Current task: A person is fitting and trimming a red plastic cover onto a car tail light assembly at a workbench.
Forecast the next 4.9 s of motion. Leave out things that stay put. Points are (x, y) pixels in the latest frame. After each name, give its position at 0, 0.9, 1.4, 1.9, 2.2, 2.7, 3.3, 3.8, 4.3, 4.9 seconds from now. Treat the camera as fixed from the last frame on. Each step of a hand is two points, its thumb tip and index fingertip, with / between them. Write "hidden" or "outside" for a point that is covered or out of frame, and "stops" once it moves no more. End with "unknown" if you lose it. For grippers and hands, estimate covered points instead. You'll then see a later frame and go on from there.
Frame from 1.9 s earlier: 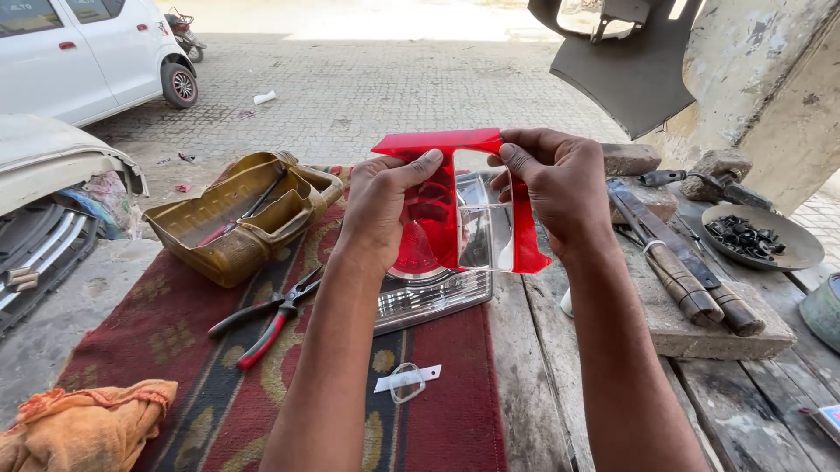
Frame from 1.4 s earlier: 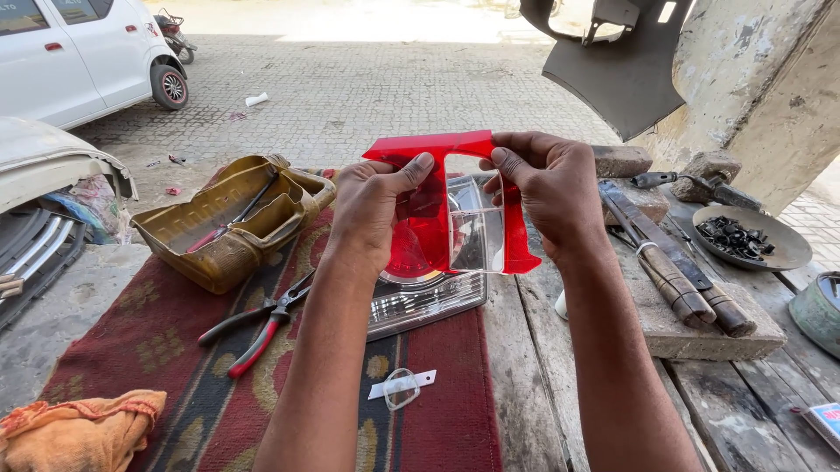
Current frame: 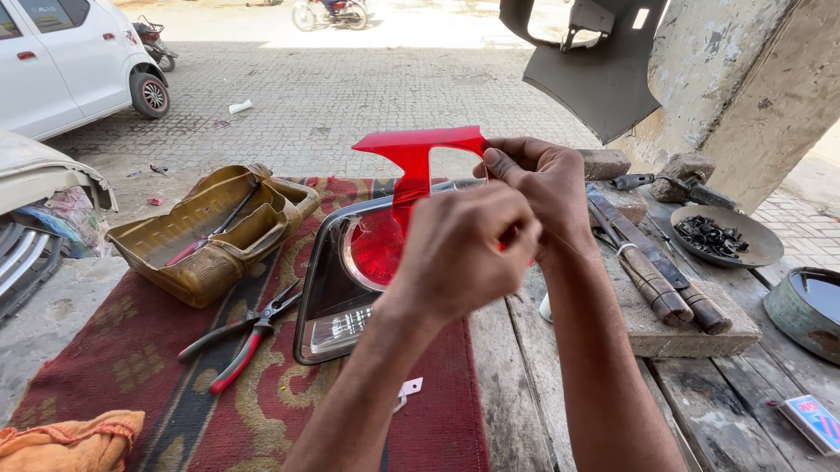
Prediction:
red and clear plastic tail light cover: (444, 184) (453, 200) (445, 201) (421, 191) (419, 195) (416, 193) (346, 169) (322, 167) (321, 166) (311, 160)
black hacksaw blade: (643, 246) (643, 246) (643, 246) (643, 246) (643, 246) (632, 197) (384, 149) (340, 192) (337, 193) (332, 195)
left hand: (526, 224)/(519, 235) (108, 227)/(96, 173) (339, 145)/(347, 144) (391, 157)/(392, 171) (388, 158)/(384, 170) (389, 162)/(393, 165) (308, 149)/(314, 153) (276, 146)/(281, 145) (274, 146)/(280, 146) (265, 140)/(276, 145)
right hand: (482, 153)/(481, 147) (496, 147)/(492, 142) (486, 152)/(483, 145) (509, 149)/(511, 151) (633, 185)/(631, 196) (637, 208)/(643, 210) (453, 228)/(447, 191) (442, 255)/(432, 207) (441, 256)/(432, 210) (449, 268)/(431, 220)

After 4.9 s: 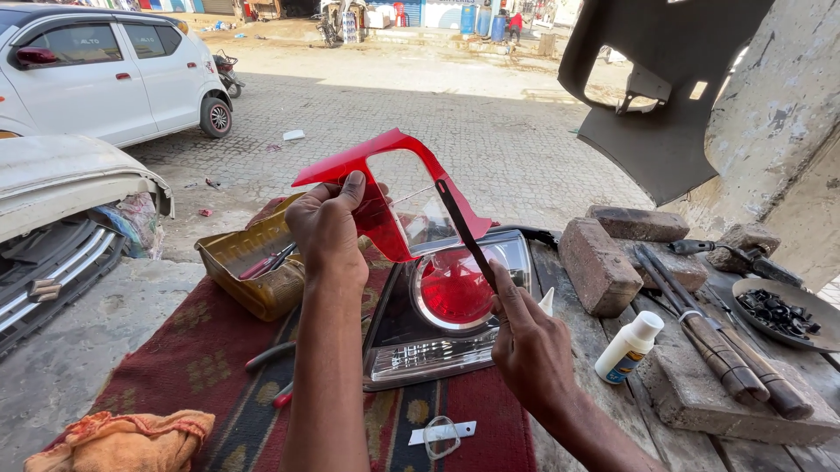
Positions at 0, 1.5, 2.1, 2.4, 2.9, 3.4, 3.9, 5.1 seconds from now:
black hacksaw blade: (467, 236) (465, 244) (466, 245) (469, 247) (481, 246) (476, 249) (472, 247) (469, 250)
left hand: (361, 175)/(369, 180) (360, 179)/(355, 183) (361, 179)/(352, 192) (362, 181)/(352, 192) (359, 180)/(351, 190) (360, 183)/(353, 191) (358, 179)/(344, 186) (348, 176)/(328, 191)
right hand: (509, 310)/(498, 263) (508, 319)/(495, 269) (503, 317)/(492, 270) (509, 319)/(495, 268) (512, 325)/(494, 270) (512, 322)/(496, 270) (514, 329)/(497, 270) (517, 337)/(497, 274)

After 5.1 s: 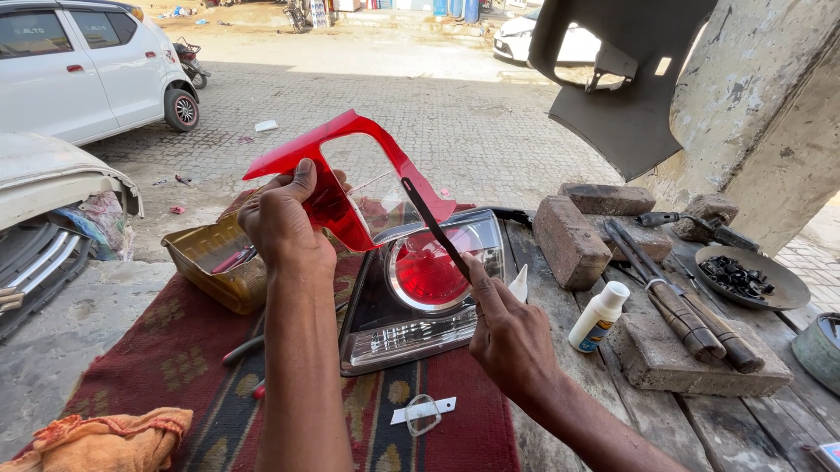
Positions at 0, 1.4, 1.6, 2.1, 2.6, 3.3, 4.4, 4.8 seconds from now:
red and clear plastic tail light cover: (352, 181) (347, 174) (363, 174) (404, 182) (439, 205) (444, 214) (466, 214) (468, 214)
black hacksaw blade: (437, 231) (635, 127) (655, 225) (629, 239) (661, 268) stops
left hand: (313, 162)/(295, 178) (304, 158)/(300, 171) (322, 156)/(312, 168) (365, 158)/(363, 165) (410, 168)/(404, 183) (425, 180)/(426, 178) (457, 200)/(442, 191) (457, 198)/(445, 193)
right hand: (492, 315)/(470, 254) (643, 179)/(643, 147) (646, 222)/(653, 212) (631, 254)/(639, 257) (518, 168)/(513, 176) (494, 191)/(483, 195) (516, 185)/(505, 179) (516, 185)/(505, 180)

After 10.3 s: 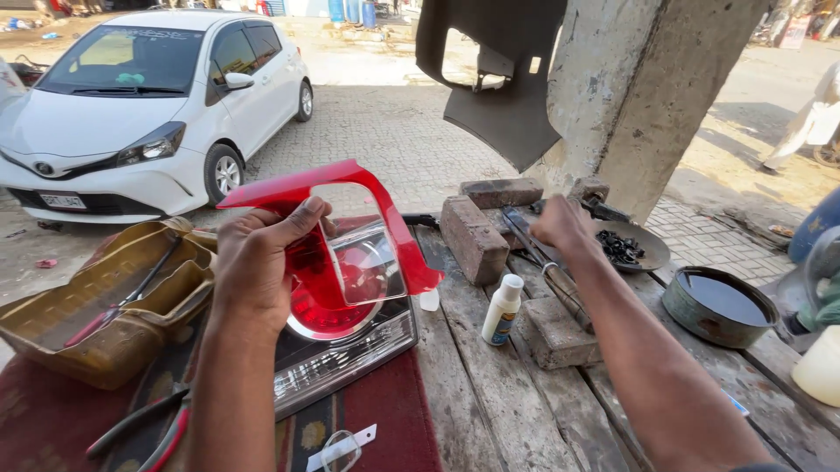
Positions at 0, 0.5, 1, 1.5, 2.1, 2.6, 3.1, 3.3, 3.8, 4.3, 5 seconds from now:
red and clear plastic tail light cover: (341, 233) (336, 231) (292, 217) (238, 217) (223, 213) (216, 211) (216, 209) (212, 208) (209, 209) (192, 210) (175, 216)
black hacksaw blade: (528, 229) (540, 211) (371, 175) (317, 226) (313, 229) (312, 231) (311, 231) (311, 232) (305, 233) (300, 237) (295, 243)
left hand: (324, 199)/(319, 211) (314, 202)/(316, 209) (260, 189)/(266, 201) (193, 190)/(202, 201) (186, 187)/(194, 195) (178, 186)/(190, 194) (178, 184)/(190, 194) (173, 184)/(188, 189) (161, 187)/(174, 192) (139, 193)/(149, 198) (117, 200)/(121, 202)
right hand: (535, 230)/(541, 235) (545, 235)/(555, 238) (406, 237)/(397, 182) (385, 274)/(351, 241) (389, 289)/(355, 248) (396, 296)/(353, 252) (390, 294)/(354, 253) (398, 298)/(353, 253) (397, 303)/(350, 258) (399, 312)/(347, 264) (393, 308)/(342, 267)

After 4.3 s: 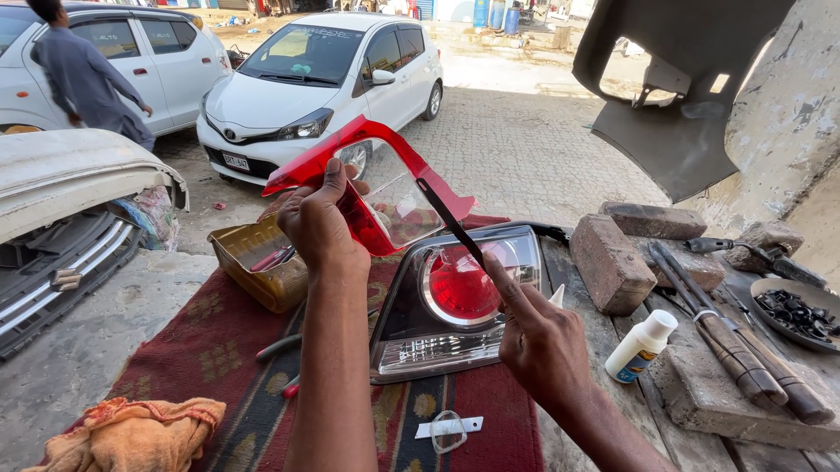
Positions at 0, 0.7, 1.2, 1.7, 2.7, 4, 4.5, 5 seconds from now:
red and clear plastic tail light cover: (373, 185) (359, 187) (366, 184) (385, 187) (357, 185) (365, 189) (417, 203) (483, 220)
black hacksaw blade: (453, 226) (447, 230) (453, 230) (457, 224) (446, 231) (454, 231) (562, 172) (685, 280)
left hand: (340, 163)/(345, 169) (324, 167)/(325, 169) (333, 163)/(337, 167) (357, 159)/(364, 167) (325, 162)/(331, 165) (332, 166)/(337, 170) (385, 166)/(389, 179) (465, 177)/(464, 188)
right hand: (527, 319)/(492, 260) (523, 314)/(487, 262) (524, 323)/(490, 264) (525, 320)/(492, 261) (516, 320)/(486, 264) (524, 318)/(493, 263) (590, 249)/(592, 203) (718, 299)/(710, 306)

